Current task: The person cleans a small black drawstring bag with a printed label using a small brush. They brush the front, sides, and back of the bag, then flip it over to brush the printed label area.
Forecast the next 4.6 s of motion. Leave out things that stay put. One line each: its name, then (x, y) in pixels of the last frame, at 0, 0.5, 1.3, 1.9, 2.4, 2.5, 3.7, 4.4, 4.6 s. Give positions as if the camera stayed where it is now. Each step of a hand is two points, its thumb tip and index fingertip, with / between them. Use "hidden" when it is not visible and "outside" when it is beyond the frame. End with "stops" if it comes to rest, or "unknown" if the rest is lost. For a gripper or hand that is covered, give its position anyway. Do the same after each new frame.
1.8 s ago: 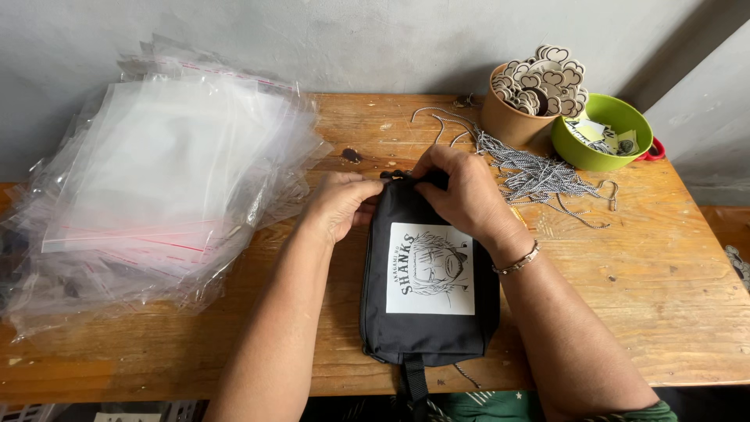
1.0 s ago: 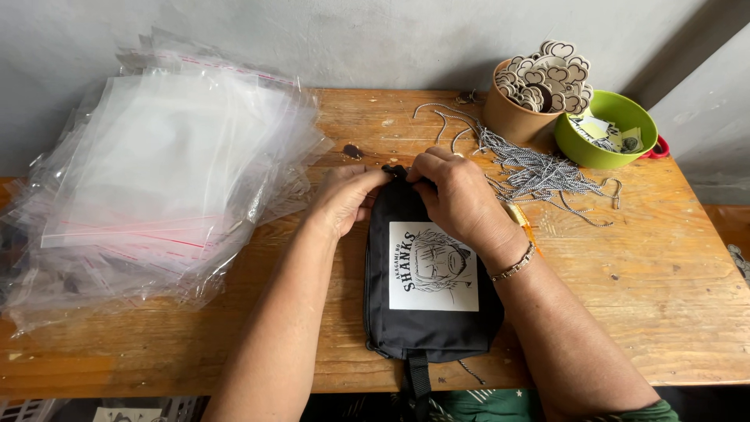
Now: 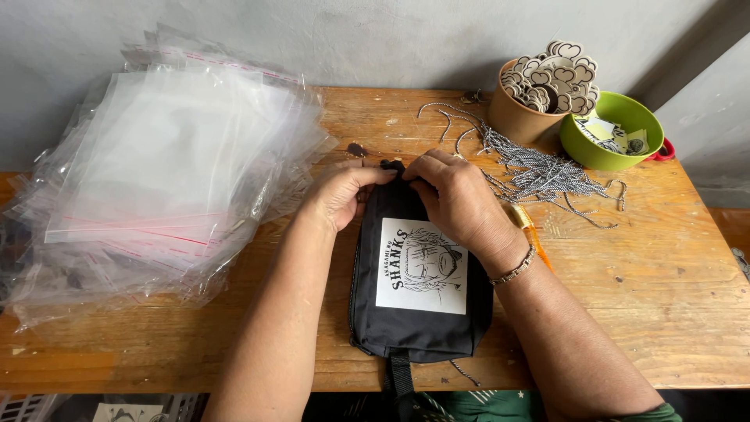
black zip pouch with white printed label: (422, 267) (409, 261) (412, 255) (418, 267) (414, 266) (411, 269) (410, 248) (438, 257) (449, 252)
left hand: (398, 172)/(388, 170) (391, 170)/(383, 164) (381, 174)/(377, 173) (392, 187)/(395, 176) (402, 181)/(405, 184) (403, 178)/(405, 183) (389, 164)/(389, 168) (405, 172)/(407, 177) (401, 157)/(398, 138)
right hand: (415, 182)/(409, 178) (404, 188)/(405, 169) (414, 178)/(410, 164) (400, 190)/(398, 173) (400, 194)/(399, 173) (401, 189)/(402, 176) (384, 193)/(399, 153) (402, 181)/(406, 169) (416, 164)/(418, 157)

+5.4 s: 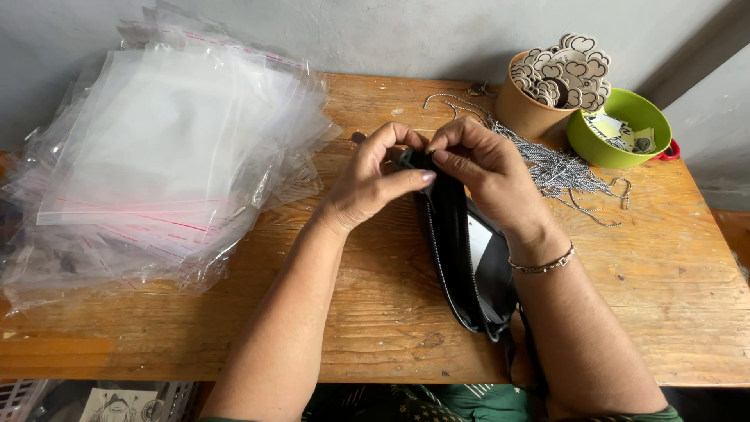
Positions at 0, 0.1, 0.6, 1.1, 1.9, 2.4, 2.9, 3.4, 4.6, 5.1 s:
black zip pouch with white printed label: (466, 246) (465, 246) (468, 250) (470, 241) (472, 237) (465, 234) (454, 242) (455, 242) (460, 225) (463, 230)
left hand: (430, 178)/(423, 147) (423, 176)/(421, 152) (418, 177)/(432, 161) (416, 166)/(421, 151) (420, 173)/(418, 159) (411, 181)/(413, 159) (399, 171)/(408, 151) (402, 165)/(412, 149) (412, 177)/(405, 157) (404, 179)/(406, 177)
right hand: (433, 154)/(431, 153) (428, 157)/(429, 155) (423, 192)/(422, 176) (426, 166)/(426, 162) (439, 180)/(447, 157) (430, 178)/(439, 165) (419, 180)/(418, 167) (427, 168)/(419, 163) (428, 176)/(411, 131) (420, 176)/(410, 148)

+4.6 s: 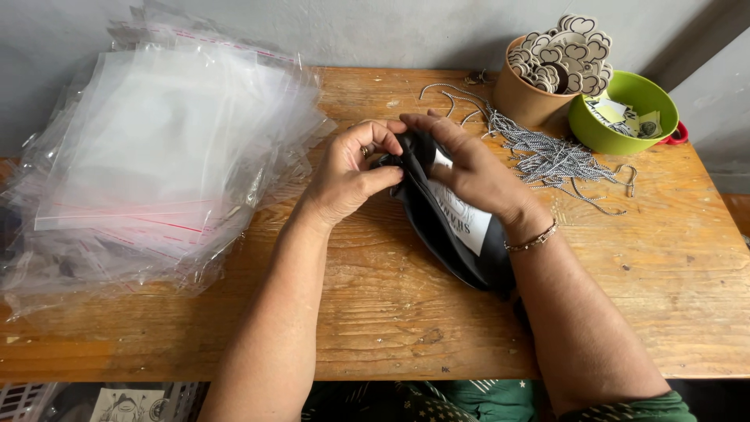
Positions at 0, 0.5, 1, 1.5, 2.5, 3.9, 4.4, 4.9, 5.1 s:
black zip pouch with white printed label: (457, 219) (460, 224) (463, 225) (465, 228) (475, 234) (409, 244) (425, 239) (419, 262) (424, 243)
orange toothbrush: (541, 223) (541, 223) (541, 223) (541, 223) (541, 223) (541, 223) (541, 223) (541, 223) (571, 257)
left hand: (406, 172)/(399, 152) (399, 174)/(400, 171) (402, 184)/(406, 181) (407, 180)/(416, 184) (421, 193)/(432, 199) (406, 169)/(415, 175) (408, 183)/(414, 176) (409, 220)/(396, 197) (396, 202)/(386, 178)
right hand: (423, 170)/(404, 124) (415, 170)/(403, 142) (414, 181)/(409, 171) (424, 155)/(424, 151) (427, 171)/(426, 169) (442, 180)/(443, 170) (450, 167)/(446, 151) (405, 222)/(426, 174) (528, 208)/(564, 221)

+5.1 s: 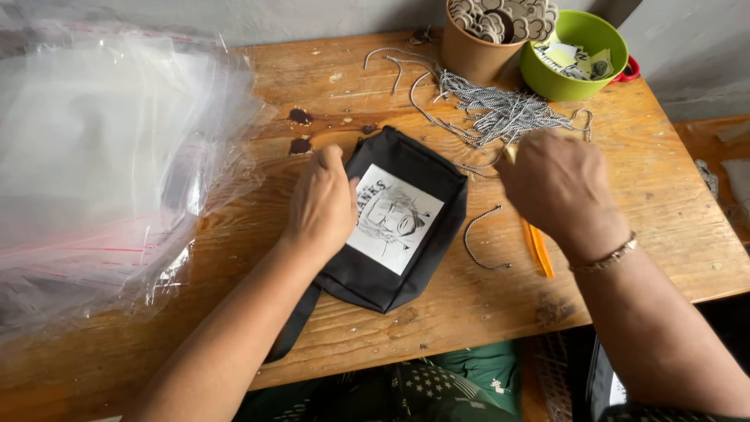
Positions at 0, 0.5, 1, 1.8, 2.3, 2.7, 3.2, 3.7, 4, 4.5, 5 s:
black zip pouch with white printed label: (389, 220) (385, 212) (382, 209) (373, 214) (370, 211) (363, 209) (367, 209) (372, 217) stops
orange toothbrush: (527, 218) (485, 162) (468, 121) (477, 142) (465, 217) (447, 215) (408, 261) (451, 251) (506, 181) (470, 226) (465, 183)
left hand: (353, 182)/(339, 158) (422, 286)/(364, 233) (401, 288)/(361, 232) (372, 270)/(350, 237) (357, 268)/(345, 223) (347, 269)/(331, 213) (346, 267)/(333, 214) (344, 273)/(338, 222) (332, 277)/(346, 240) (423, 265)/(397, 181) (423, 271)/(396, 183)
right hand: (488, 169)/(526, 176) (470, 169)/(462, 143) (472, 135)/(464, 118) (484, 151)/(468, 140) (457, 218)/(453, 222) (457, 213)/(452, 212) (423, 258)/(415, 262) (466, 248)/(458, 246) (524, 185)/(509, 174) (484, 213)/(470, 220) (484, 173)/(468, 175)

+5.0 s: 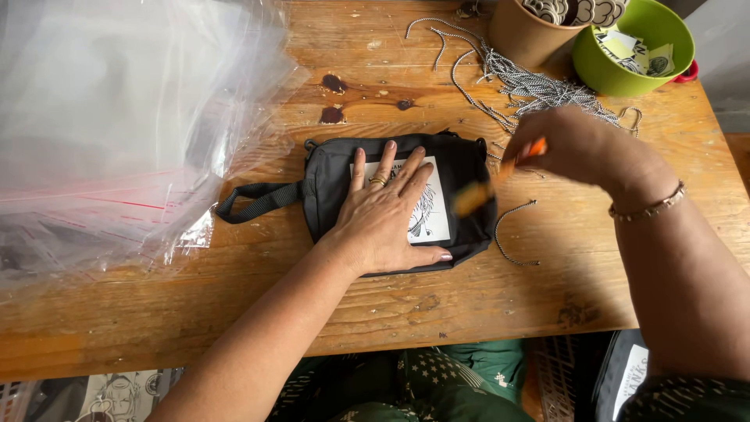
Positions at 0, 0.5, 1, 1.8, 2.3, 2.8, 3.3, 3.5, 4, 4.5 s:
black zip pouch with white printed label: (398, 202) (400, 201) (401, 191) (401, 159) (416, 153) (400, 164) (392, 177) stops
orange toothbrush: (502, 173) (503, 137) (497, 130) (395, 157) (407, 113) (415, 102) (420, 134) (485, 104) (528, 103) (482, 187)
left hand: (447, 259)/(430, 166) (447, 258)/(427, 163) (452, 248)/(419, 155) (440, 218)/(430, 187) (439, 213)/(437, 178) (433, 227)/(423, 195) (423, 209)/(386, 165) (417, 203)/(358, 138) (415, 200)/(369, 140) (418, 203)/(371, 145)
right hand: (522, 165)/(505, 165) (514, 132)/(509, 132) (511, 130)/(506, 123) (402, 156)/(387, 153) (417, 106)/(404, 107) (428, 105)/(422, 98) (434, 140)/(426, 139) (488, 114)/(476, 109) (536, 113)/(535, 114) (478, 187)/(461, 188)

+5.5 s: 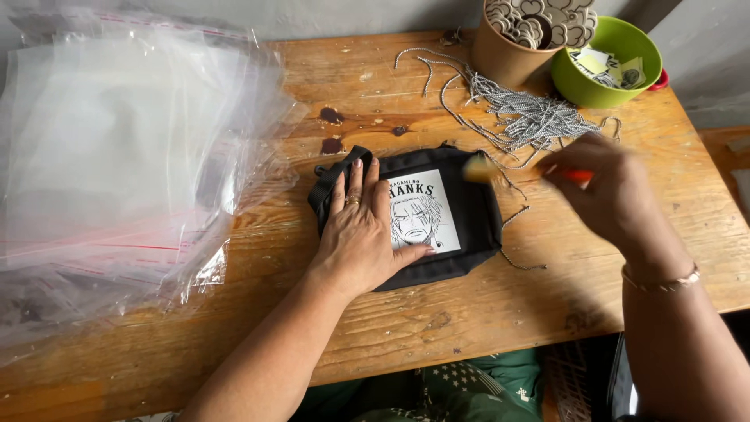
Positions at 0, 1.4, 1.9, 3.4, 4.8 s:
black zip pouch with white printed label: (407, 217) (430, 194) (410, 209) (410, 219) (411, 224)
orange toothbrush: (530, 173) (513, 116) (407, 320) (419, 170) (508, 141)
left hand: (430, 249)/(384, 178) (383, 179)/(362, 163) (346, 157)/(333, 197) (430, 247)/(370, 173) (408, 219)/(369, 160)
right hand: (547, 176)/(541, 167) (490, 143)/(508, 135) (424, 313)/(406, 286) (436, 172)/(433, 167) (520, 146)/(525, 142)

